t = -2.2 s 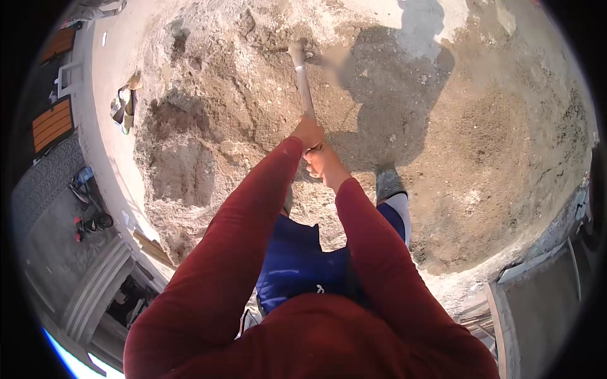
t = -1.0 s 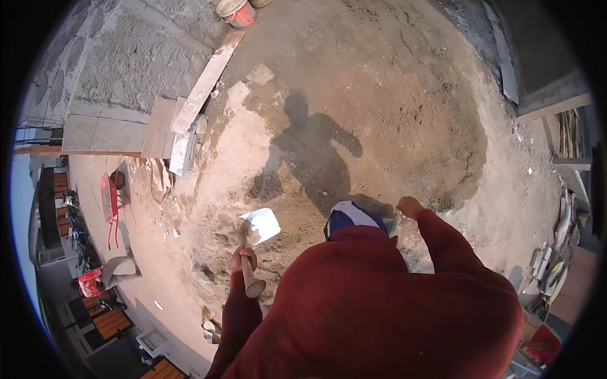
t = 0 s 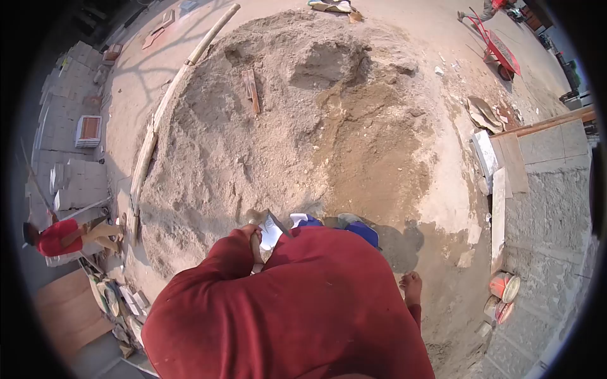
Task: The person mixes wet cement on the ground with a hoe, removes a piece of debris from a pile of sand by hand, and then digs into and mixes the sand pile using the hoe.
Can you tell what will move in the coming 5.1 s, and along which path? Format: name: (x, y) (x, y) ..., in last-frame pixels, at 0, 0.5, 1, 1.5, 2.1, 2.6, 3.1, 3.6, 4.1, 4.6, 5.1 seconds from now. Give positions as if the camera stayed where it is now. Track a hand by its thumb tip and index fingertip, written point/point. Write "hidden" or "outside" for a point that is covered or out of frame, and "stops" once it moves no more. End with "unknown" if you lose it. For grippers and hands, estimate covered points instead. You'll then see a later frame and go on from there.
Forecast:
wooden-handled hoe with metal blade: (255, 239) (260, 201) (306, 136) (294, 137) (295, 79) (306, 71) (381, 68) (459, 91) (510, 60) (432, 90) (446, 171)
left hand: (261, 230)/(258, 231) (269, 203)/(265, 204) (306, 148)/(301, 145) (293, 139)/(290, 137) (301, 82)/(298, 83) (311, 76)/(308, 75) (389, 72)/(387, 71) (462, 110)/(461, 108) (516, 62)/(513, 65) (419, 97)/(419, 99) (447, 173)/(443, 174)
right hand: (407, 274)/(406, 275) (394, 247)/(394, 249) (390, 276)/(389, 277) (364, 267)/(360, 267) (373, 243)/(373, 246) (364, 201)/(361, 202) (426, 112)/(425, 114) (440, 144)/(444, 147) (500, 57)/(500, 61) (417, 88)/(416, 91) (441, 196)/(439, 198)

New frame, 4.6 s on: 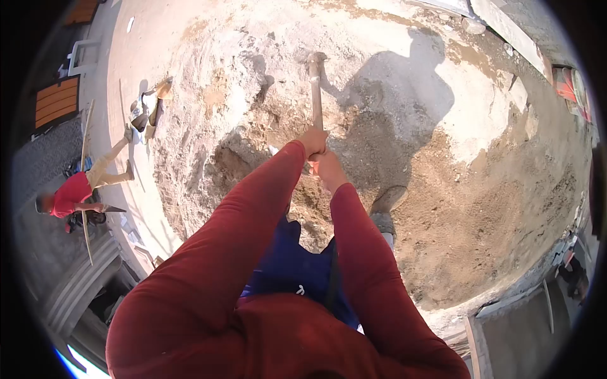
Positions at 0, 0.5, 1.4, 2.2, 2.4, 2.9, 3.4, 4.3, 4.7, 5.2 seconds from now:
wooden-handled hoe with metal blade: (316, 97) (463, 225) hidden (432, 218) (457, 280) hidden (350, 148) outside (196, 105) (314, 165)
left hand: (324, 140)/(326, 135) (466, 213)/(461, 210) outside (441, 228)/(440, 226) (472, 307)/(474, 304) outside/(214, 0) (365, 165)/(366, 167) (269, 26)/(282, 11) (223, 121)/(228, 130) (316, 157)/(320, 160)
right hand: (309, 154)/(312, 149) (465, 305)/(466, 300) (252, 36)/(260, 25) (439, 310)/(442, 304) (450, 350)/(454, 348) (257, 160)/(269, 134) (372, 204)/(372, 196) (343, 208)/(347, 191) (228, 152)/(228, 138) (365, 246)/(372, 236)

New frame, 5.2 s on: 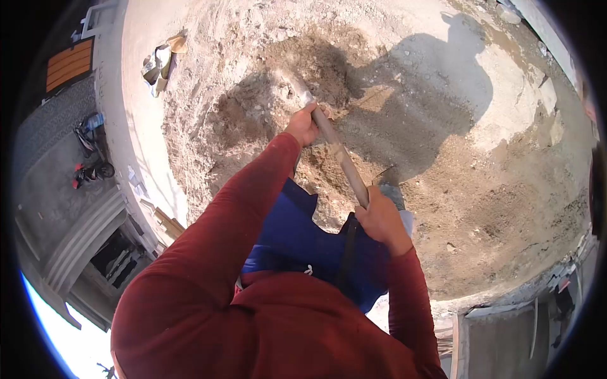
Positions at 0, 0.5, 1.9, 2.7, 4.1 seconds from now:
wooden-handled hoe with metal blade: (314, 112) (446, 275) (457, 262) (385, 117) outside
left hand: (319, 107)/(323, 111) (466, 323)/(471, 317) (459, 305)/(458, 303) (374, 153)/(365, 154) (354, 26)/(353, 17)
right hand: (360, 210)/(370, 200) (428, 347)/(432, 347) (404, 331)/(407, 332) (362, 167)/(361, 163) (333, 30)/(336, 26)

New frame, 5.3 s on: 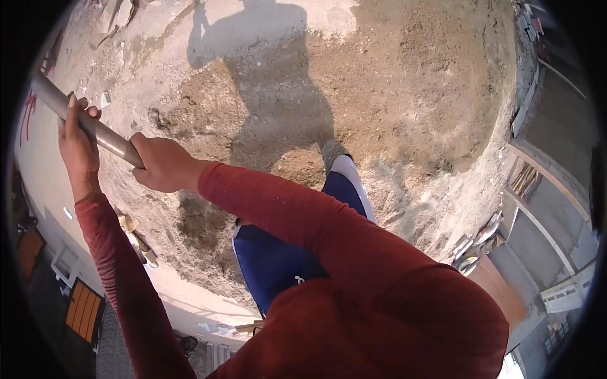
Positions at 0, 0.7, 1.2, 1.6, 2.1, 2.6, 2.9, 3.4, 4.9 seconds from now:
wooden-handled hoe with metal blade: (52, 95) (256, 133) (341, 142) (99, 134) (256, 162) (433, 123) hidden (150, 154) (93, 223)
left hand: (79, 102)/(88, 94) (267, 128)/(273, 129) (430, 168)/(429, 144) (147, 148)/(152, 152) (281, 162)/(286, 164) (461, 148)/(456, 143) (97, 30)/(109, 10) (174, 150)/(175, 153) (118, 216)/(117, 214)
right hand: (145, 171)/(146, 149) (342, 176)/(343, 174) (434, 195)/(436, 188) (173, 185)/(172, 168) (298, 189)/(303, 188) (476, 208)/(482, 206) (249, 145)/(250, 138) (175, 176)/(174, 176) (123, 223)/(122, 217)

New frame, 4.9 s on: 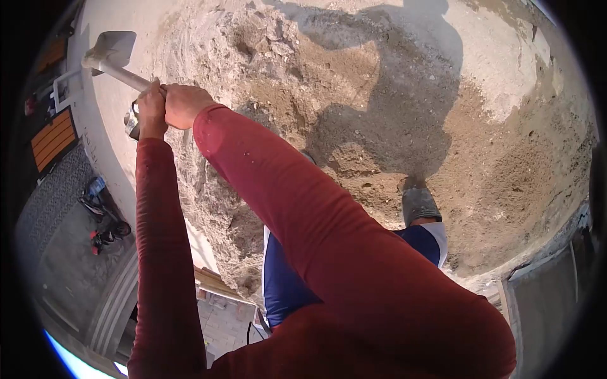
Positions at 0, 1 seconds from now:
wooden-handled hoe with metal blade: (121, 75) (481, 263)
left hand: (163, 89)/(162, 86) (508, 303)/(511, 294)
right hand: (167, 107)/(170, 97) (490, 341)/(494, 337)

